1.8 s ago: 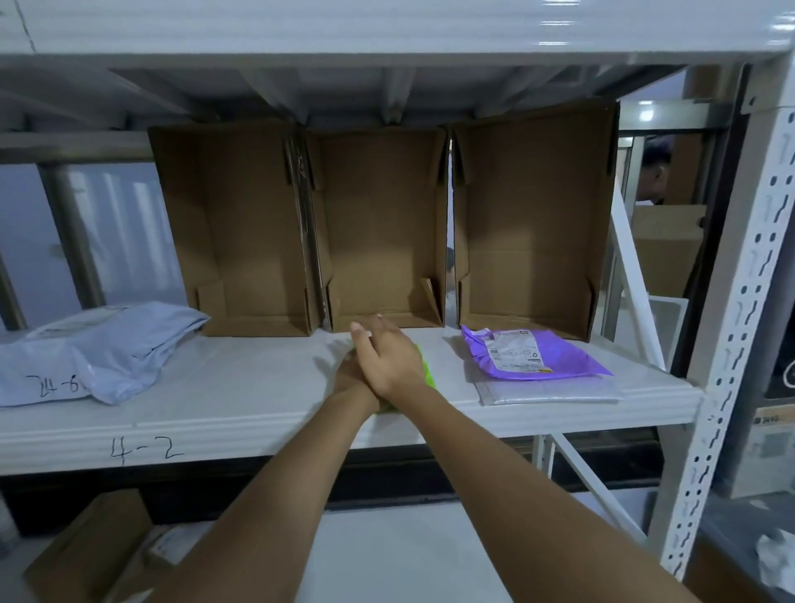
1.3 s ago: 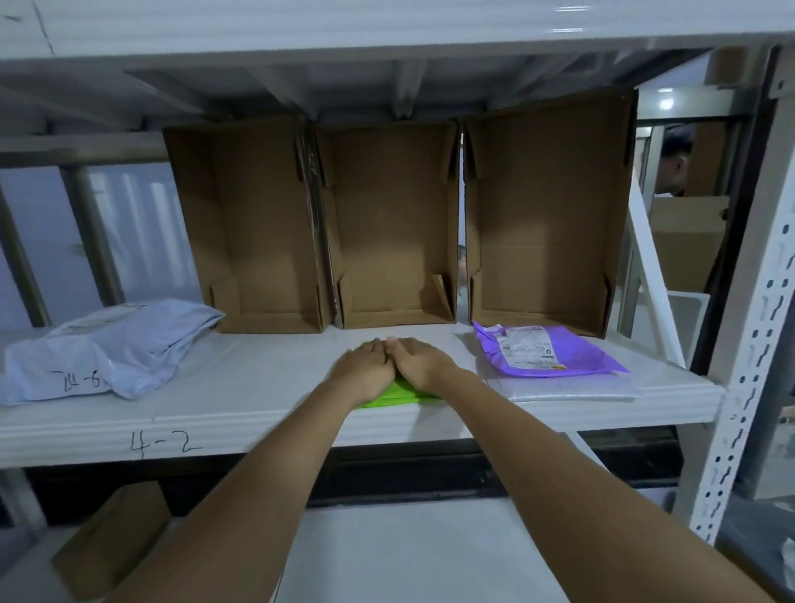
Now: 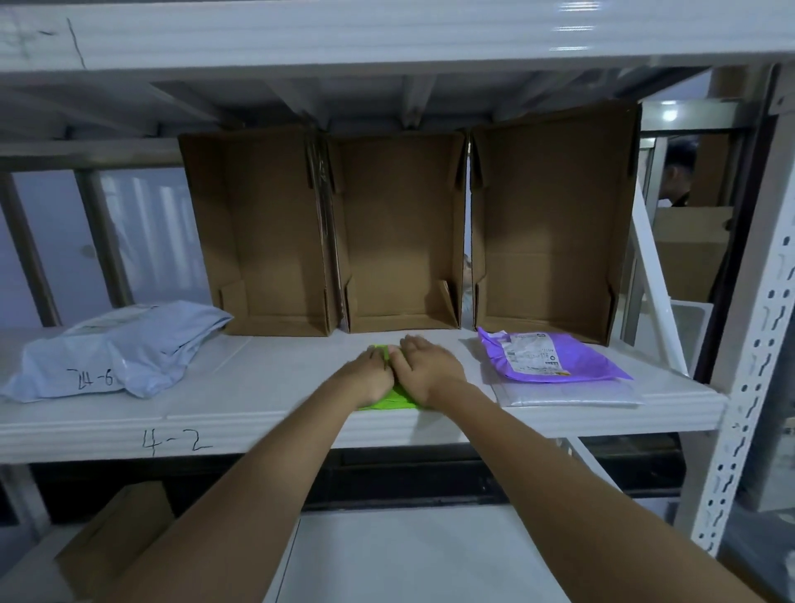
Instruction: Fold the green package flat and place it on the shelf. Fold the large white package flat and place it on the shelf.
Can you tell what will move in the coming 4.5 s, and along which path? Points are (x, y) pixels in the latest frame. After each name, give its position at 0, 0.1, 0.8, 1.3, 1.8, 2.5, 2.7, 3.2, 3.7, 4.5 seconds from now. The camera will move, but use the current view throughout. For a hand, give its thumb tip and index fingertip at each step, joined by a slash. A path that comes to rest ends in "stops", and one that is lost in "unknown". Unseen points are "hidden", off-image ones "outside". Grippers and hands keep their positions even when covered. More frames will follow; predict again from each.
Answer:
green package: (394, 388) (395, 392) (396, 370) (404, 349) (411, 365) (426, 362) stops
large white package: (121, 351) (121, 351) (121, 351) (121, 351) (121, 351) (121, 351) (121, 351) (131, 348) (185, 341) (280, 336)
left hand: (389, 362)/(377, 345) (387, 365)/(375, 347) (363, 354)/(377, 356) (387, 329)/(405, 325) (391, 361)/(409, 355) (260, 330)/(263, 324) (159, 299)/(159, 295) outside (97, 362)/(111, 363) (234, 373)/(246, 358)
right hand: (393, 347)/(402, 339) (385, 358)/(392, 348) (412, 346)/(415, 350) (392, 305)/(392, 328) (421, 352)/(440, 338) (339, 344)/(363, 333) (256, 354)/(280, 345) (135, 387)/(173, 364) (173, 371)/(192, 353) (317, 358)/(320, 357)

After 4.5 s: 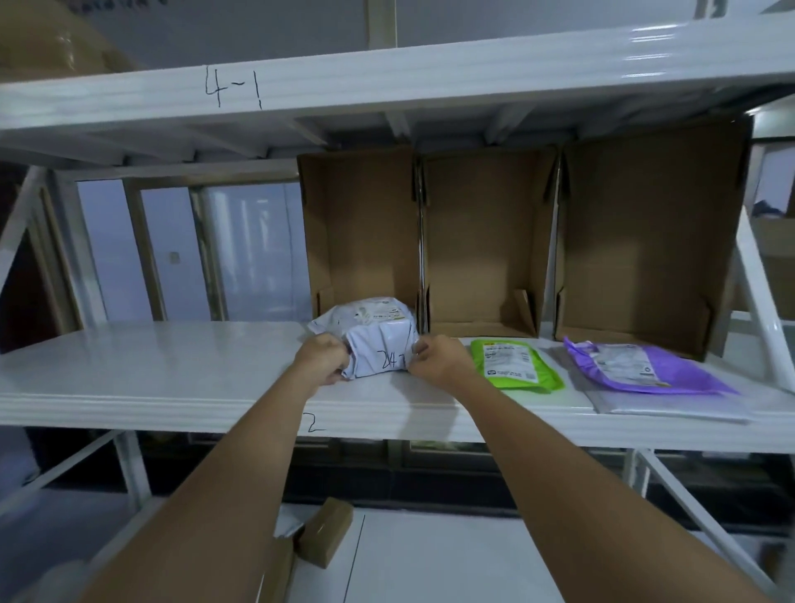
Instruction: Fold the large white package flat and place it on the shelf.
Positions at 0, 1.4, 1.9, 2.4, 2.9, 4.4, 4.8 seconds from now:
large white package: (370, 336) (387, 356) (394, 362) (401, 363) (395, 358) (380, 363) (385, 371)
left hand: (340, 366)/(351, 354) (313, 356)/(322, 353) (342, 355)/(341, 375) (349, 371)/(357, 382) (324, 366)/(322, 372) (302, 348)/(297, 343) (373, 304)/(377, 321)
right hand: (413, 357)/(414, 356) (437, 348)/(440, 365) (443, 358)/(448, 367) (444, 352)/(449, 356) (458, 347)/(470, 352) (453, 357)/(452, 355) (404, 294)/(419, 303)

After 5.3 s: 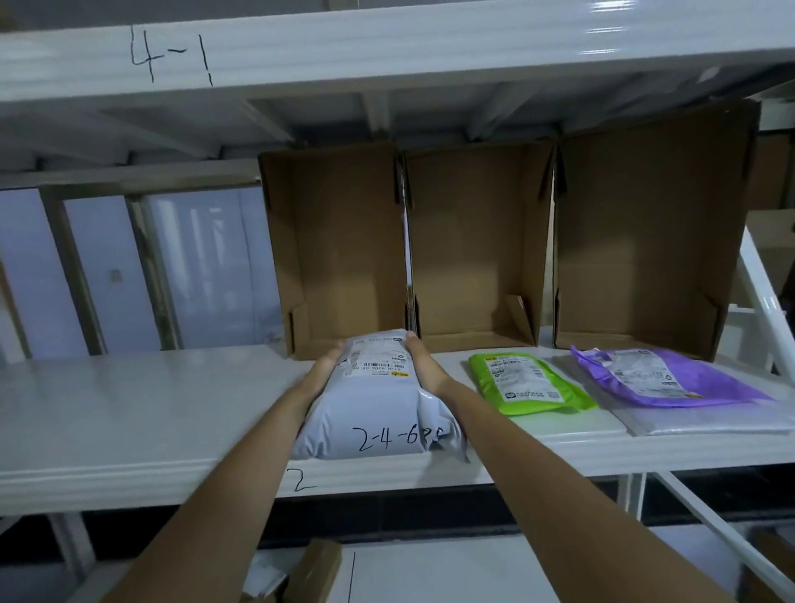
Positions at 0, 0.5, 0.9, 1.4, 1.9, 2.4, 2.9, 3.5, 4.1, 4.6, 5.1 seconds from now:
large white package: (376, 395) (375, 398) (376, 397) (375, 395) (376, 396) (378, 398) (376, 401) (379, 396) (395, 361) (413, 368) (372, 396)
left hand: (343, 343)/(356, 349) (346, 345)/(366, 355) (350, 344)/(368, 365) (350, 344)/(375, 357) (346, 346)/(368, 352) (349, 342)/(350, 357) (365, 349)/(365, 351) (343, 350)/(356, 360) (368, 357)/(386, 365) (379, 390)/(391, 380) (290, 363)/(301, 364)
right hand: (400, 326)/(393, 343) (404, 345)/(389, 359) (405, 347)/(395, 361) (404, 346)/(403, 353) (405, 346)/(404, 353) (413, 332)/(409, 357) (352, 324)/(358, 336) (412, 324)/(407, 351) (412, 265)/(390, 310) (410, 316)/(398, 343) (350, 359)/(372, 364)

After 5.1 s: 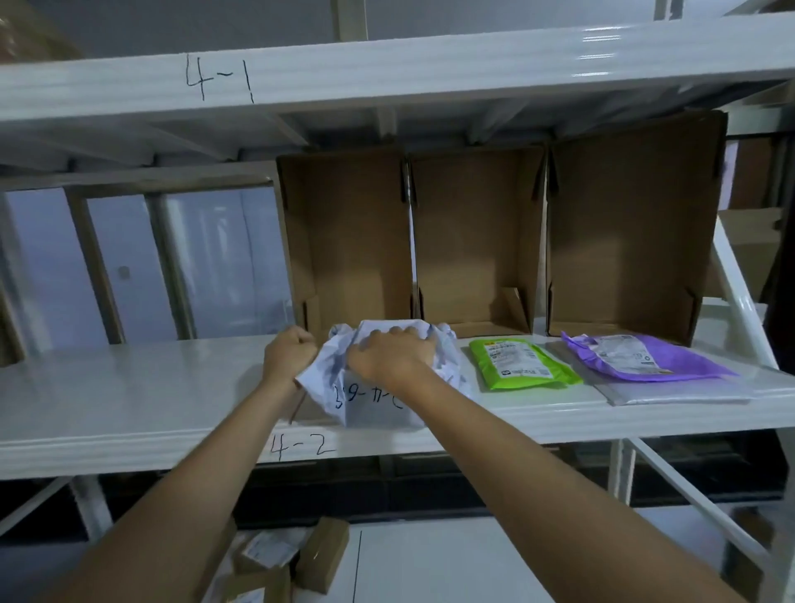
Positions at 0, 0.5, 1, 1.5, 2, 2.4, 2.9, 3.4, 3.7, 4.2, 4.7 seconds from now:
large white package: (383, 374) (386, 376) (385, 375) (387, 376) (390, 377) (391, 374) (402, 342) (415, 334) (420, 361) (407, 373) (422, 373)
left hand: (309, 345)/(318, 346) (385, 329)/(384, 335) (360, 329)/(373, 349) (359, 325)/(371, 341) (346, 335)/(351, 339) (361, 312)/(357, 360) (373, 326)/(381, 340) (407, 337)/(415, 336) (369, 348)/(391, 357) (377, 293)/(385, 295) (418, 340)/(405, 328)
right hand: (364, 340)/(382, 346) (383, 317)/(387, 328) (404, 308)/(413, 314) (422, 307)/(427, 321) (442, 316)/(445, 334) (444, 342)/(449, 371) (456, 299)/(445, 316) (403, 287)/(402, 276) (375, 351)/(378, 329) (422, 292)/(425, 304) (435, 337)/(438, 352)

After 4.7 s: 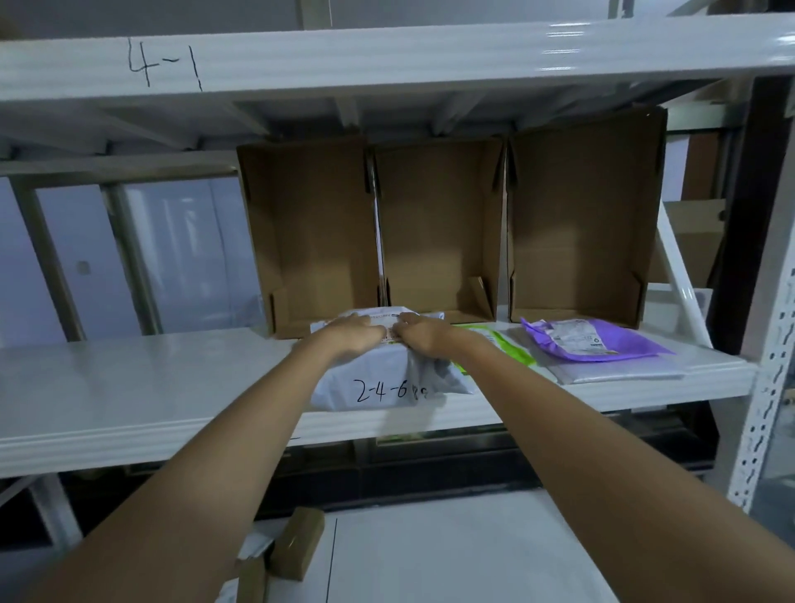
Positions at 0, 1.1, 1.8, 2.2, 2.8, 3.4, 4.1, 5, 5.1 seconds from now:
green package: (497, 347) (473, 342) (396, 288) (370, 315) (396, 320) (442, 355) (401, 577) outside outside
large white package: (385, 361) (373, 360) (383, 359) (382, 362) (390, 363) (423, 395) (414, 547) outside outside
left hand: (381, 328)/(370, 317) (368, 340)/(332, 358) (345, 337)/(340, 348) (342, 308)/(344, 348) (373, 318)/(366, 339) (406, 343)/(397, 344) (403, 503)/(402, 503) outside/(482, 594) outside
right hand: (398, 325)/(401, 339) (471, 348)/(494, 344) (410, 300)/(418, 294) (383, 311)/(401, 309) (397, 319)/(422, 341) (422, 336)/(424, 350) (430, 494)/(432, 474) outside/(551, 581) outside/(555, 601)

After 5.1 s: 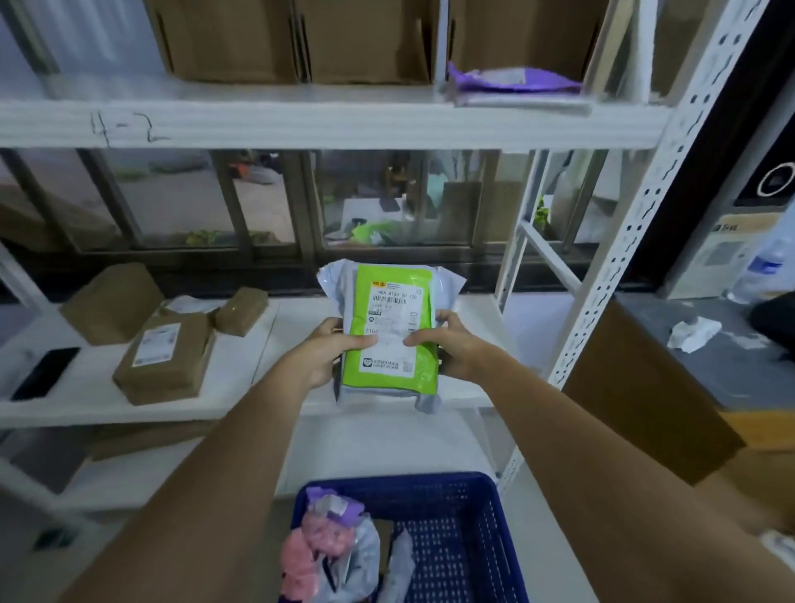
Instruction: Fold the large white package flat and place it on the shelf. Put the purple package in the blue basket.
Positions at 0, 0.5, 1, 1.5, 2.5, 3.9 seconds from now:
green package: (391, 327) (431, 462) (439, 540) (443, 551) (454, 562) outside
large white package: (391, 333) (425, 462) (432, 539) (437, 549) (447, 541) (452, 575)
left hand: (375, 337)/(361, 323) (422, 469)/(409, 445) (431, 546)/(422, 525) (437, 560)/(426, 542) (443, 555)/(429, 545) (413, 471)/(400, 457)
right hand: (403, 347)/(421, 317) (438, 473)/(448, 444) (444, 547)/(451, 517) (447, 559)/(455, 535) (455, 552)/(474, 541) (444, 479)/(456, 457)

